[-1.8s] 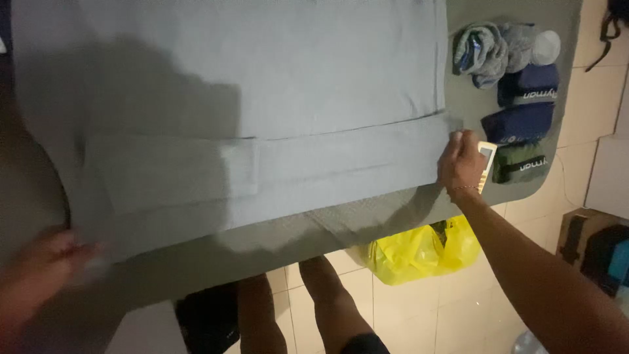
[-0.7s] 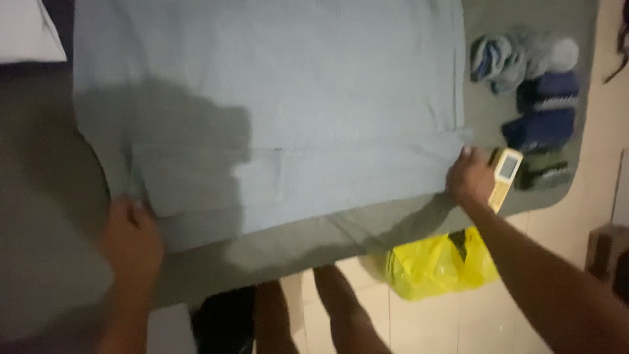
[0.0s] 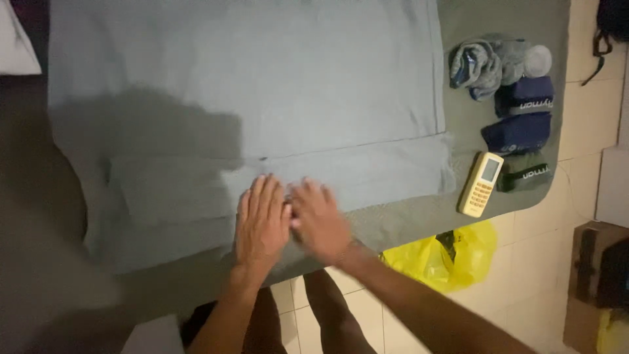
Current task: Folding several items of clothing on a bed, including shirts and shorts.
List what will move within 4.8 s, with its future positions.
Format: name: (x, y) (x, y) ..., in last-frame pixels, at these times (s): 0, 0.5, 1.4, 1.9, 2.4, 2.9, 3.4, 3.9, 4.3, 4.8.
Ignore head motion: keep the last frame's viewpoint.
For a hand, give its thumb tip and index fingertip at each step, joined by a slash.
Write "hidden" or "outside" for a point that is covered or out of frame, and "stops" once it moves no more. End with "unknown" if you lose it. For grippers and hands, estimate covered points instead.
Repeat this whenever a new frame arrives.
light gray T-shirt with dark collar: (255, 108) (265, 107) (277, 96) (249, 113) (247, 107) (240, 125) (215, 123) (245, 119) (254, 135) (256, 149)
left hand: (282, 203)/(274, 182) (298, 222)/(279, 184) (379, 218)/(375, 178) (353, 208)/(342, 176) (187, 82)/(157, 40) (90, 50)/(48, 15) (39, 32)/(24, 26) (38, 81)/(42, 83) (107, 121)/(100, 108) (91, 154)/(102, 151)
right hand: (293, 221)/(295, 198) (401, 194)/(415, 167) (424, 184)/(431, 158) (393, 174)/(400, 145) (354, 88)/(351, 56) (392, 52)/(403, 22) (363, 16)/outside (427, 78)/(427, 67) (415, 101)/(416, 96) (419, 136)/(421, 127)

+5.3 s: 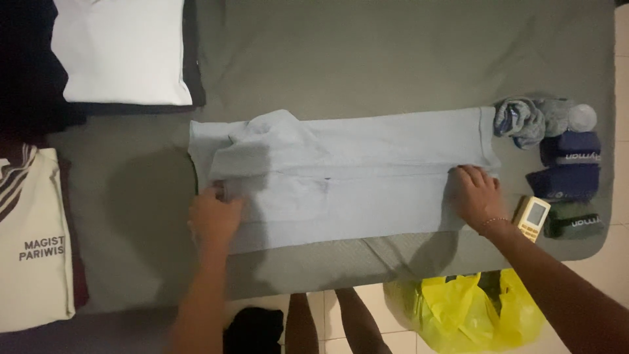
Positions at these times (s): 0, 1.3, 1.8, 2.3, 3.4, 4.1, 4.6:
light gray T-shirt with dark collar: (339, 177) (335, 179) (333, 168) (314, 166) (332, 181) (327, 186) (333, 184)
left hand: (244, 198)/(221, 193) (226, 158)/(208, 156) (230, 157)/(220, 142) (222, 159)/(215, 143) (223, 155)/(220, 159) (213, 137)/(215, 149) (222, 173)/(220, 185)
right hand: (458, 200)/(460, 171) (393, 166)/(388, 155) (235, 136)/(226, 131) (224, 71)/(235, 77) (273, 166)/(284, 153) (317, 149)/(314, 127) (319, 170)/(309, 157)

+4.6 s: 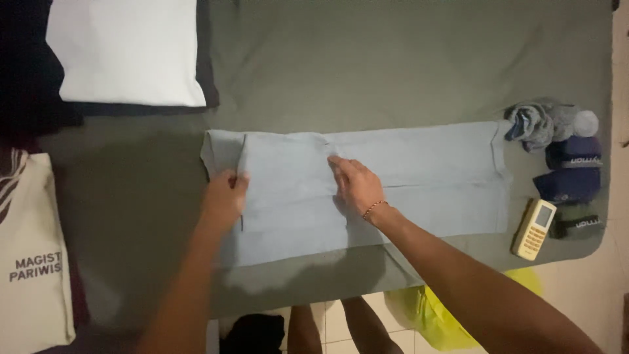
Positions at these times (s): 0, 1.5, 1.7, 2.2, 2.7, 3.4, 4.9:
light gray T-shirt with dark collar: (354, 187) (354, 182) (350, 181) (359, 177) (361, 177) (356, 174) (354, 173)
left hand: (245, 175)/(241, 186) (219, 129)/(209, 137) (201, 133)/(197, 138) (205, 170)/(199, 169) (272, 199)/(230, 194) (342, 207)/(325, 182) (239, 170)/(232, 180)
right hand: (340, 173)/(330, 160) (462, 143)/(458, 124) (469, 123)/(467, 112) (441, 176)/(440, 173) (390, 204)/(391, 179) (362, 206)/(366, 181) (504, 173)/(509, 183)

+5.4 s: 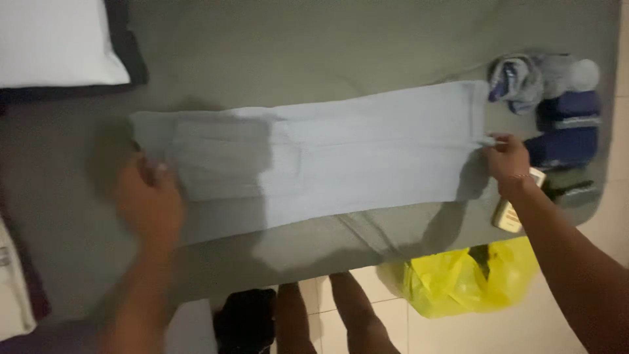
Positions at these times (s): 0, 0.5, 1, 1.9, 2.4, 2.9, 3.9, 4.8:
light gray T-shirt with dark collar: (314, 160) (314, 156) (303, 152) (314, 154) (320, 150) (294, 169) (372, 152) (364, 149)
left hand: (178, 171)/(165, 169) (331, 203)/(316, 163) (282, 163)/(259, 125) unknown
right hand: (487, 148)/(499, 137) (343, 176)/(346, 146) (380, 161)/(394, 125) (482, 144)/(488, 135) (487, 113)/(485, 120) (484, 130)/(495, 129) (443, 170)/(450, 149) (418, 171)/(429, 138)

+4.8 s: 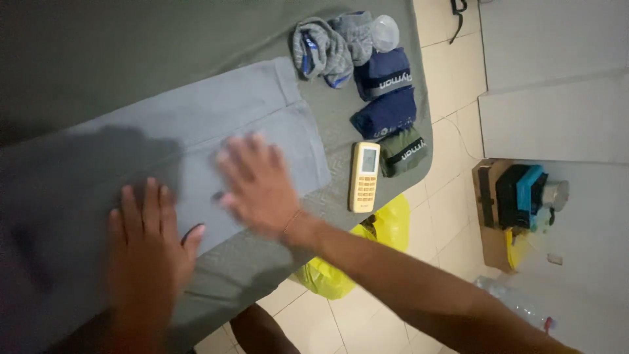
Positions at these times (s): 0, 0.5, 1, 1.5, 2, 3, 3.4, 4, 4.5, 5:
light gray T-shirt with dark collar: (143, 192) (56, 227) (153, 176) (65, 229) outside (15, 250) outside (45, 259) (26, 273) (23, 266)
left hand: (204, 232)/(165, 189) (148, 232)/(95, 202) (48, 239)/outside outside/(60, 213) outside outside outside (48, 252)/outside (72, 239)/(12, 216) (78, 238)/(13, 212)
right hand: (229, 191)/(230, 150) (273, 133)/(293, 110) (334, 142)/(330, 129) (121, 230)/(131, 177) outside outside (37, 269)/(17, 222) (90, 139)/(138, 138) (94, 186)/(121, 166) (97, 161)/(135, 142)

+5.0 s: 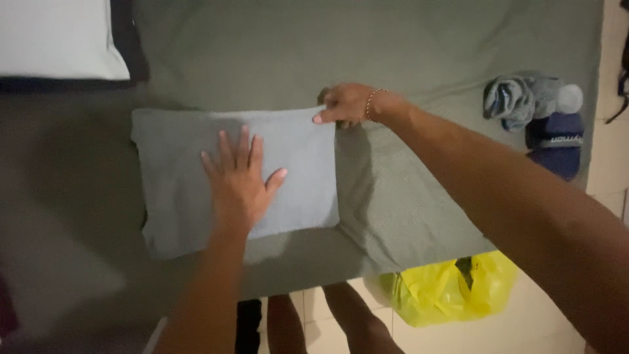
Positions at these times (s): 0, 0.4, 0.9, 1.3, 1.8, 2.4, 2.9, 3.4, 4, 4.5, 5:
light gray T-shirt with dark collar: (238, 177) (235, 174) (239, 170) (232, 164) (245, 166) (242, 177) (281, 128) (286, 116) (259, 139) outside outside
left hand: (282, 172)/(255, 137) (314, 166)/(291, 136) (318, 162)/(293, 132) (279, 175)/(253, 142) (216, 144)/(189, 113) (218, 178)/(228, 190) (206, 135)/(253, 158) (244, 198)/(253, 195) (205, 181)/(220, 173) outside outside
right hand: (313, 121)/(332, 117) (322, 230)/(338, 187) (328, 214)/(336, 190) (326, 211)/(327, 196) (278, 172)/(288, 140) (317, 179)/(331, 171) (294, 251)/(236, 217) (314, 185)/(337, 171) (238, 168)/(218, 174) outside outside

